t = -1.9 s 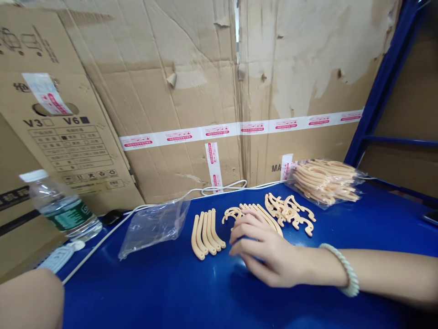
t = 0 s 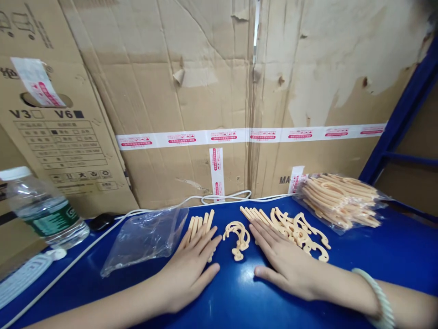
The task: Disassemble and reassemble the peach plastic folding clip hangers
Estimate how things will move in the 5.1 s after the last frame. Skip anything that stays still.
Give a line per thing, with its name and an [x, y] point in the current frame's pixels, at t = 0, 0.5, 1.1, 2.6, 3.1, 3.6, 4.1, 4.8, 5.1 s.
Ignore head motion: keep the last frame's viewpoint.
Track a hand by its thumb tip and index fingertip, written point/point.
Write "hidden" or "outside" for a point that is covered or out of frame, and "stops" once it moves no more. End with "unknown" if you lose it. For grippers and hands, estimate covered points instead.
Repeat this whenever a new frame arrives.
peach plastic hanger hook: hidden hidden hidden [235, 197] [245, 214] [251, 218] [234, 215] [237, 220] [239, 222]
peach plastic hanger arm: [188, 234] [188, 234] [188, 234] [189, 218] [215, 217] [198, 235] [203, 237] [203, 242] [203, 243]
left hand: [218, 265]/[224, 237] [215, 251]/[221, 230] [214, 249]/[222, 231] [187, 237]/[202, 239] [223, 237]/[226, 238] [224, 240]/[216, 240] [227, 244]/[222, 244] [228, 250]/[224, 253] [230, 252]/[223, 256]
right hand: [253, 275]/[247, 229] [300, 259]/[283, 222] [263, 248]/[252, 222] [246, 196]/[245, 195] [244, 213]/[245, 216] [236, 231]/[239, 231] [234, 234]/[237, 237] [231, 242]/[236, 245] [230, 244]/[238, 245]

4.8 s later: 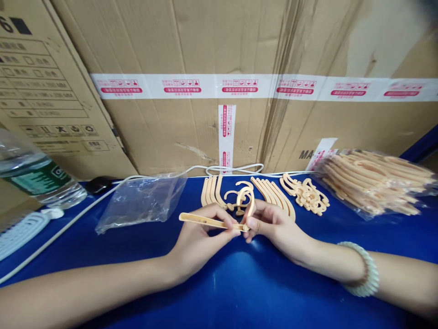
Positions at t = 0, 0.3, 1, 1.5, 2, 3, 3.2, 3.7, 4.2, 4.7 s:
peach plastic hanger hook: [250, 196] [252, 198] [253, 202] [248, 192] [234, 182] [229, 191] [228, 195] [230, 205] [236, 195] [228, 189]
peach plastic hanger arm: [209, 222] [209, 225] [209, 223] [216, 203] [205, 199] [204, 200] [202, 200] [207, 205] [209, 203] [193, 207]
peach plastic hanger arm: [263, 192] [263, 192] [263, 192] [263, 192] [262, 190] [249, 179] [264, 171] [257, 189] [263, 198] [268, 218]
left hand: [237, 227]/[231, 231] [239, 229]/[231, 233] [240, 232]/[229, 234] [244, 227]/[232, 216] [238, 216]/[234, 209] [240, 218]/[233, 214] [240, 218]/[234, 213] [242, 227]/[239, 223] [241, 226]/[234, 221] [232, 225]/[222, 222]
right hand: [243, 220]/[247, 222] [241, 222]/[249, 223] [241, 225]/[252, 227] [240, 220]/[244, 223] [269, 212]/[269, 214] [264, 186]/[263, 184] [260, 195]/[266, 178] [245, 215]/[244, 210] [241, 225]/[244, 218] [265, 227]/[269, 220]

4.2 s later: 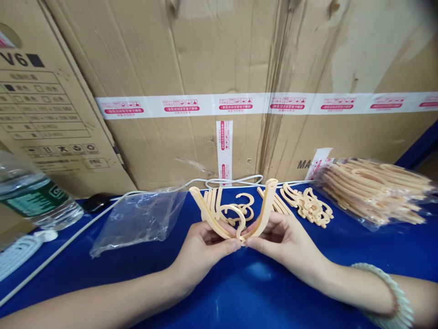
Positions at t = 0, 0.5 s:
peach plastic hanger hook: [237, 210] [229, 204]
peach plastic hanger arm: [209, 219] [194, 224]
peach plastic hanger arm: [265, 214] [271, 235]
left hand: [244, 244]/[237, 239] [234, 243]/[224, 240]
right hand: [244, 243]/[246, 235] [268, 245]/[272, 236]

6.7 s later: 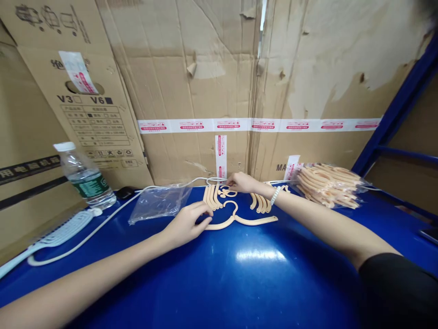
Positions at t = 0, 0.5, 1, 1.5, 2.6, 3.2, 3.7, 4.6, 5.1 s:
peach plastic hanger hook: [227, 187] [222, 179] [247, 207] [239, 205] [240, 207] [240, 208] [242, 209] [226, 206] [223, 208]
peach plastic hanger arm: [205, 196] [204, 196] [203, 187] [215, 208] [206, 233] [207, 230] [211, 219] [205, 217] [202, 217]
peach plastic hanger arm: [254, 201] [254, 201] [254, 201] [254, 201] [254, 201] [254, 201] [254, 201] [252, 194] [235, 197]
left hand: [209, 215]/[212, 217] [200, 205]/[210, 208] [204, 202]/[210, 205] [224, 229]/[222, 228] [225, 235]/[223, 240] [227, 238]/[224, 243] [229, 235]/[222, 227] [232, 233]/[230, 231] [230, 234]/[228, 230]
right hand: [225, 188]/[227, 186] [228, 180]/[230, 181] [246, 206]/[243, 209] [240, 224]/[241, 219] [236, 227]/[236, 232] [233, 227]/[237, 234] [231, 231]/[235, 235] [251, 205]/[248, 207] [252, 198]/[247, 202]

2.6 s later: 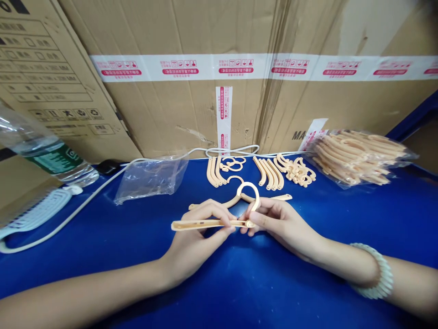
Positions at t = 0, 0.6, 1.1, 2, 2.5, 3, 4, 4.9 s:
peach plastic hanger hook: [253, 189] [253, 191] [254, 192] [232, 187] [229, 190] [212, 185] [216, 188] [224, 206]
peach plastic hanger arm: [207, 224] [209, 219] [213, 205] [206, 203] [202, 203] [187, 200] [190, 202] [207, 206]
peach plastic hanger arm: [261, 171] [261, 171] [261, 171] [262, 170] [245, 175] [228, 196] [255, 173] [261, 200]
left hand: [232, 224]/[230, 230] [234, 226]/[230, 232] [237, 224]/[227, 213] [242, 222]/[238, 218] [239, 223]/[235, 217] [228, 212]/[224, 210] [230, 213]/[226, 212] [240, 230]/[229, 218]
right hand: [247, 217]/[245, 220] [244, 217]/[247, 222] [241, 222]/[245, 224] [261, 182]/[257, 185] [271, 179]/[262, 183] [244, 220]/[232, 215] [278, 183]/[273, 176] [244, 220]/[245, 224]

